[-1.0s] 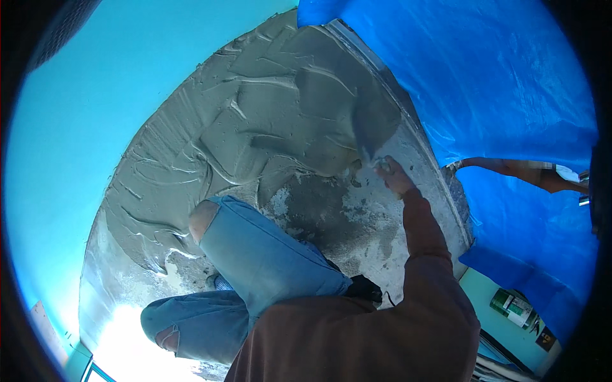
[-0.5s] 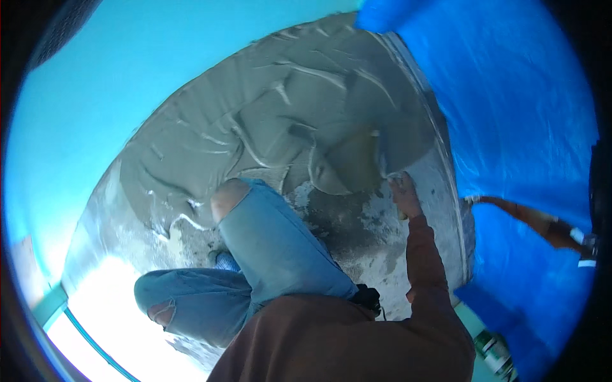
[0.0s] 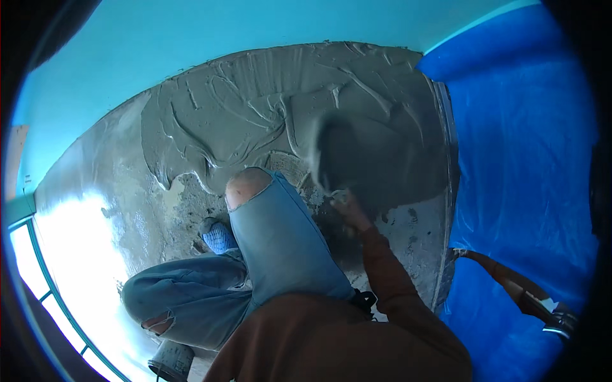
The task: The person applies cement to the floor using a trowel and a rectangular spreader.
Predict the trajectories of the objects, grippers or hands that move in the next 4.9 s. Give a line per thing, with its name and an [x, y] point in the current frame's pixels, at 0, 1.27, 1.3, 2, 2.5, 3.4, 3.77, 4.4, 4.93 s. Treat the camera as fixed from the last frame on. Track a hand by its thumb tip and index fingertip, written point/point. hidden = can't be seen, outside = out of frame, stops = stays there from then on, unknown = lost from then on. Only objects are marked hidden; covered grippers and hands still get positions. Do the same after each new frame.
pointed trowel with pale handle: [323, 174] [332, 110] [329, 109] [236, 182] [319, 171] [206, 147] [179, 210] [203, 179] [393, 234]
left hand: [86, 88]/[96, 30] [160, 361]/[151, 344] [160, 361]/[152, 344] [171, 370]/[165, 356] [165, 368]/[158, 354] [181, 377]/[174, 365] [179, 377]/[172, 364] [170, 372]/[162, 355] [145, 361]/[140, 338]
right hand: [334, 201]/[346, 187] [330, 134]/[344, 122] [326, 134]/[339, 121] [256, 195]/[263, 185] [314, 198]/[328, 184] [211, 166]/[218, 151] [192, 207]/[194, 196] [225, 200]/[229, 187] [382, 252]/[387, 248]

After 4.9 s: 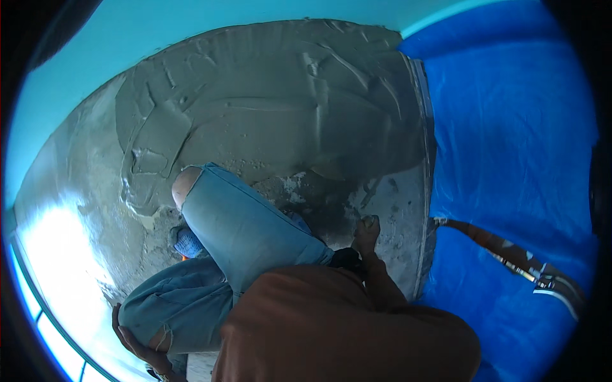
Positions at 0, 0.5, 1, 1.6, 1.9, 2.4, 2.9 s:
pointed trowel with pale handle: [365, 200] [379, 218] [392, 233] hidden hidden hidden hidden
rectangular spreader with orange handle: [202, 262] [202, 262] [202, 262] [202, 262] [209, 258] [176, 278] [124, 141]
left hand: [119, 328]/[117, 307] [99, 300]/[100, 276] [113, 327]/[112, 305] [195, 305]/[188, 306] [202, 292]/[194, 291] [173, 297]/[167, 298] [101, 203]/[85, 182]
right hand: [357, 218]/[362, 213] [372, 243]/[375, 243] [382, 246]/[397, 246] [362, 175]/[366, 161] [306, 117]/[303, 103] [163, 167]/[156, 160] [91, 195]/[99, 179]

